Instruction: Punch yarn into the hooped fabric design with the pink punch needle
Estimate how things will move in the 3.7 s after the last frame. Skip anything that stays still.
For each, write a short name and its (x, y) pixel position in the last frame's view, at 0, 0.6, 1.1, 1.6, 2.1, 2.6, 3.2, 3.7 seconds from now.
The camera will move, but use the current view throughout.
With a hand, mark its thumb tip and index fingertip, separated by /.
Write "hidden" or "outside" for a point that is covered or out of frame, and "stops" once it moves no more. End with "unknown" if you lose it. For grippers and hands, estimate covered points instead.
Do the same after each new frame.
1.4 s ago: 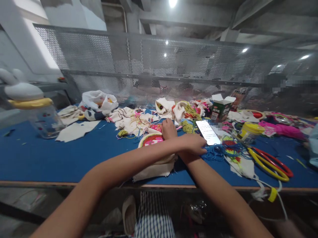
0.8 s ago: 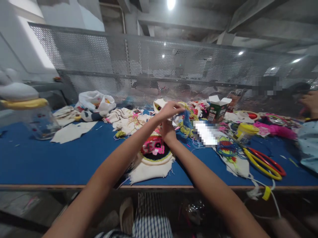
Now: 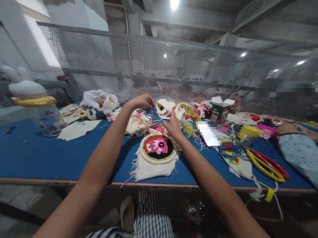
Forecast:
blue yarn: (153, 115) (161, 127) (160, 126) (148, 126) (130, 123) (148, 124) (133, 117) (127, 117)
small red-tabbed needle threader: (174, 108) (174, 111) (169, 113) (174, 110) (176, 110) (157, 123) (149, 124) (163, 120)
left hand: (156, 105)/(156, 106) (164, 127)/(164, 121) (165, 124)/(166, 118) (142, 114)/(141, 112) unknown
right hand: (163, 119)/(164, 116) (162, 119)/(162, 115) (159, 123)/(159, 119) (168, 120)/(170, 116) (177, 116)/(180, 113) (154, 121)/(151, 119) (151, 129)/(147, 125) (163, 118)/(161, 118)

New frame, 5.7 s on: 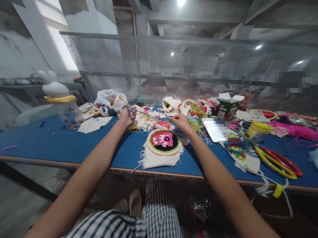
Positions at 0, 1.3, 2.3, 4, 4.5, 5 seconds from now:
blue yarn: (129, 111) (114, 114) (148, 123) (122, 115) (115, 118) (103, 118)
right hand: (168, 118)/(169, 118) (172, 117)/(172, 117) (162, 122)/(163, 121) (195, 119)/(199, 117) (199, 119)/(202, 118) (191, 120)/(193, 118)

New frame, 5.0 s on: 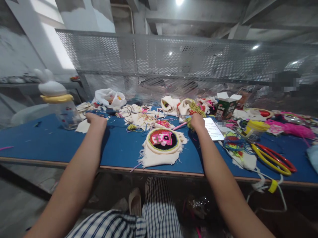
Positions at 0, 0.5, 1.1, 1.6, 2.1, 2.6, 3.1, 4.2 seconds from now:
blue yarn: (102, 117) (125, 122) (154, 128) (144, 120) (128, 115) (168, 83) (128, 95) (128, 110)
small red-tabbed needle threader: hidden hidden (162, 117) (178, 106) (179, 105) (175, 110) (170, 115) (166, 113)

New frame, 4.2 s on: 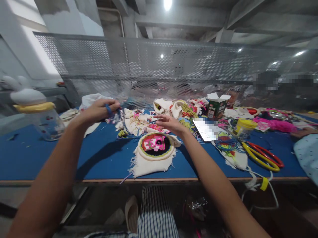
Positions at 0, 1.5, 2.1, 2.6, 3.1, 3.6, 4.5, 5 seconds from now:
blue yarn: (115, 116) (87, 144) (79, 146) (79, 145) (78, 145) (78, 145) (81, 146) (78, 144)
small red-tabbed needle threader: (157, 117) hidden (170, 108) hidden hidden hidden (152, 121) (153, 122)
right hand: (156, 123)/(153, 119) (165, 122)/(164, 124) (172, 109)/(170, 111) (147, 129)/(145, 126) (151, 125)/(150, 126) (157, 119)/(155, 121) (149, 129)/(147, 119) (150, 127)/(146, 123)

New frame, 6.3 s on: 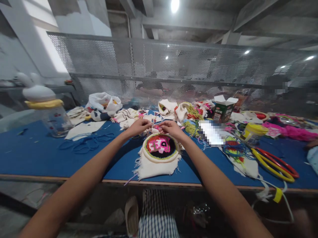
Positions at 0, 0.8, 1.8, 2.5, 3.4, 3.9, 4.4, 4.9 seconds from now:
small red-tabbed needle threader: (159, 126) (176, 121) (175, 109) (175, 109) (175, 110) (159, 121) stops
left hand: (153, 125)/(153, 125) (140, 118)/(138, 117) (143, 120)/(141, 119) (140, 116)/(140, 116) (142, 116)/(143, 116) (152, 126)/(157, 120) (154, 126)/(155, 123) (154, 125)/(155, 127)
right hand: (158, 125)/(157, 125) (174, 123)/(175, 121) (168, 123)/(170, 120) (166, 120)/(165, 118) (171, 113)/(171, 112) (160, 118)/(158, 118) (159, 119)/(156, 118) unknown

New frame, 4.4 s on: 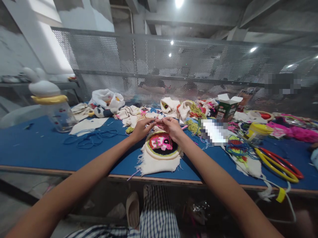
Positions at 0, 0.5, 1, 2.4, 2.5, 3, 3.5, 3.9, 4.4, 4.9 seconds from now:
left hand: (157, 123)/(158, 120) (157, 123)/(157, 125) (157, 124)/(158, 126) (157, 123)/(157, 124) (157, 123)/(157, 124) (157, 122)/(158, 124) (159, 124)/(158, 126) stops

